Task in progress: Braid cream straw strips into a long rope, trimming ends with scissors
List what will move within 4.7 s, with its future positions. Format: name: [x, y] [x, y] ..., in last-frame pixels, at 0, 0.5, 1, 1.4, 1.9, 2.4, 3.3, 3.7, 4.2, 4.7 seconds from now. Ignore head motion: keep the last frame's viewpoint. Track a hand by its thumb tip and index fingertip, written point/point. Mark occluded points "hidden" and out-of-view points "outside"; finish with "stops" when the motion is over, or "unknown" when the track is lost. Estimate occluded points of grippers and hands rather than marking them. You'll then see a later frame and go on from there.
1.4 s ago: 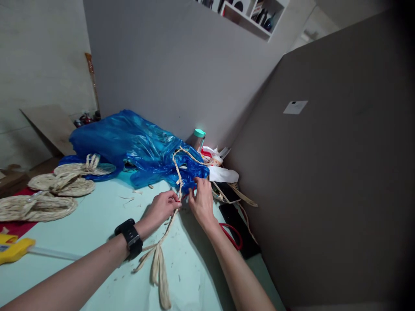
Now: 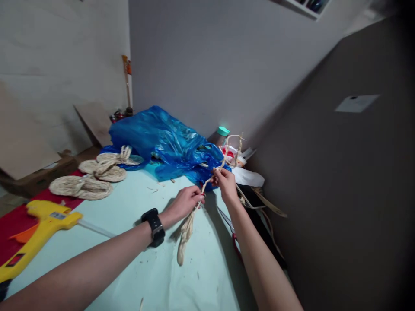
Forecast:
braided cream straw rope: [222, 164] [210, 169] [214, 167] [207, 167] [206, 168] [210, 168] [210, 166] [206, 155] [207, 166] [206, 164]
red string: [202, 197] [205, 195] [209, 193] [204, 195] [208, 199] [213, 198] [203, 193] [198, 187] [191, 181] [202, 176]
left hand: [205, 196]/[203, 201] [210, 205]/[207, 195] [208, 206]/[209, 190] [202, 205]/[205, 193] [206, 209]/[208, 213] [201, 203]/[203, 205] [204, 201]/[209, 204] [201, 192]/[202, 197] [198, 187]/[199, 194] [203, 190]/[203, 192]
right hand: [214, 167]/[212, 173] [204, 195]/[207, 204] [208, 196]/[208, 195] [209, 194]/[210, 195] [209, 195]/[210, 196] [217, 195]/[216, 194] [208, 198]/[206, 205] [199, 171]/[200, 170] [198, 188]/[196, 190] [197, 181]/[196, 185]

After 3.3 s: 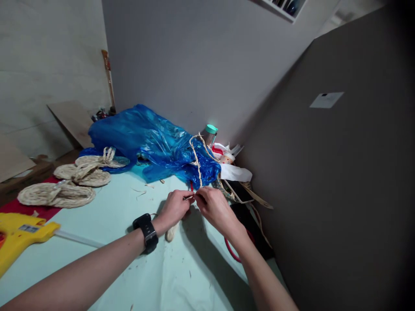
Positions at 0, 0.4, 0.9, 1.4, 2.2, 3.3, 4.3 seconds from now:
braided cream straw rope: [198, 164] [193, 153] [195, 164] [194, 162] [196, 165] [198, 166] [200, 163]
red string: [192, 192] [186, 185] [179, 180] [189, 174] [193, 195] [193, 195] [183, 176]
left hand: [193, 199]/[199, 202] [190, 191]/[191, 196] [187, 186]/[188, 193] [192, 189]/[192, 191] [190, 188]/[188, 190] [189, 190]/[188, 195] [184, 194]/[190, 189]
right hand: [197, 196]/[195, 203] [186, 170]/[188, 169] [187, 187]/[185, 189] [185, 180]/[184, 184] [191, 198]/[188, 200] [197, 188]/[197, 189] [183, 176]/[185, 179]

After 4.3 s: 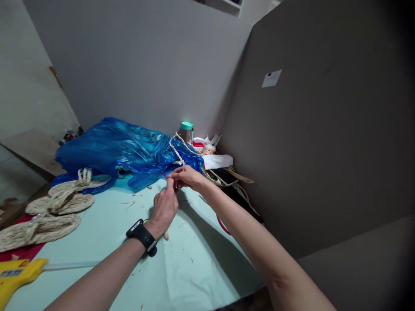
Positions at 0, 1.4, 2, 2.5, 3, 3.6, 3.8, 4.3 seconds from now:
red string: [167, 177] [180, 189] [188, 184] stops
left hand: [173, 194]/[178, 187] [182, 192]/[181, 195] [186, 198]/[189, 190] [184, 202]/[184, 194] [185, 201]/[183, 201] [191, 211]/[184, 205] [191, 212]/[185, 206] [186, 200]/[183, 205]
right hand: [168, 177]/[170, 179] [182, 192]/[182, 193] [197, 188]/[198, 195] [184, 204]/[181, 205] [187, 203]/[186, 206] [186, 200]/[187, 206] [187, 203]/[190, 210] [188, 200]/[190, 211]

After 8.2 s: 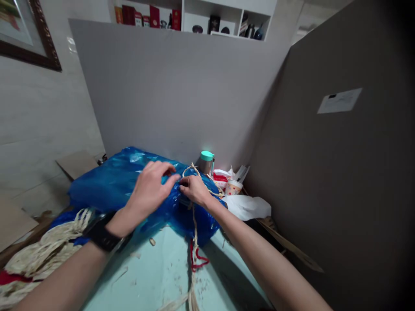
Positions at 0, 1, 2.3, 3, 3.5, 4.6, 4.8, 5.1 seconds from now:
wide cream straw strip: hidden hidden hidden hidden [183, 196] [184, 190] [191, 185] [218, 171]
left hand: [178, 180]/[175, 171] [163, 191]/[175, 178] [171, 201]/[179, 189] [168, 205]/[177, 196] [171, 201]/[175, 195] [175, 198]/[181, 183] [173, 198]/[179, 185] [171, 196]/[180, 189]
right hand: [182, 187]/[180, 189] [187, 198]/[185, 196] [186, 194]/[186, 197] [187, 198]/[185, 199] [191, 195]/[186, 195] [193, 187]/[187, 187] [206, 178]/[203, 179] [241, 171]/[243, 172]

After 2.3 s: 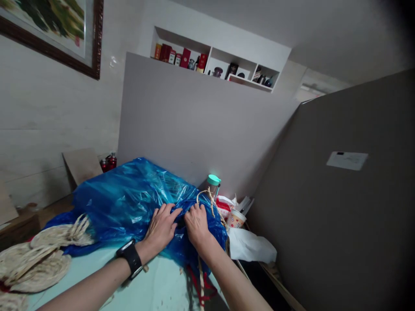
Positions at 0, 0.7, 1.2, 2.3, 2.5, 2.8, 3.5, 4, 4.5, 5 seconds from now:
blue plastic bag: [144, 203] [144, 204] [142, 204] [141, 204] [139, 203] [139, 203] [139, 201] [148, 213] stops
wide cream straw strip: hidden hidden [186, 219] [189, 213] [198, 209] [228, 200] [221, 243] outside outside outside
left hand: [172, 221]/[182, 210] [169, 225]/[179, 217] [172, 221]/[177, 215] [177, 218]/[187, 203] [175, 218]/[183, 205] [174, 216]/[184, 209] [173, 245]/[189, 239] [198, 269]/[204, 267] outside outside
right hand: [188, 216]/[187, 219] [189, 221]/[186, 221] [194, 218]/[189, 218] [199, 211]/[193, 210] [215, 205]/[211, 205] [252, 205]/[253, 206] [266, 247]/[262, 247] [251, 308]/[245, 304] outside outside

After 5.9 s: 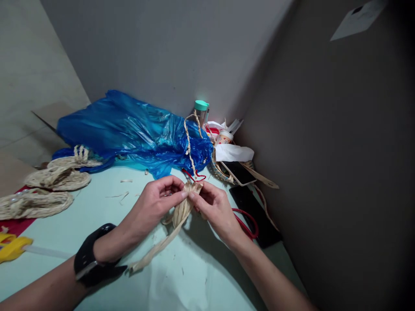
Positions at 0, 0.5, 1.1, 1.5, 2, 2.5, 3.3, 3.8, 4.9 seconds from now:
wide cream straw strip: [174, 230] [177, 234] [177, 239] [171, 215] [265, 200] [212, 216] [189, 228] [190, 232] [168, 230]
thin cream straw strip: hidden hidden hidden [174, 184] [115, 166] [151, 208] [164, 226] [164, 226] [157, 231]
left hand: [191, 191]/[187, 193] [191, 192]/[188, 196] [193, 192]/[188, 197] [173, 171]/[171, 176] [116, 136]/[113, 137] [165, 167]/[172, 144] [192, 191]/[188, 193] [188, 186]/[186, 190] [190, 191]/[186, 192]
right hand: [187, 191]/[192, 198] [185, 196]/[191, 201] [189, 198]/[189, 201] [209, 183]/[208, 188] [261, 156]/[259, 161] [209, 177]/[208, 176] [190, 189]/[195, 191] [188, 192]/[190, 190] [187, 193]/[191, 196]

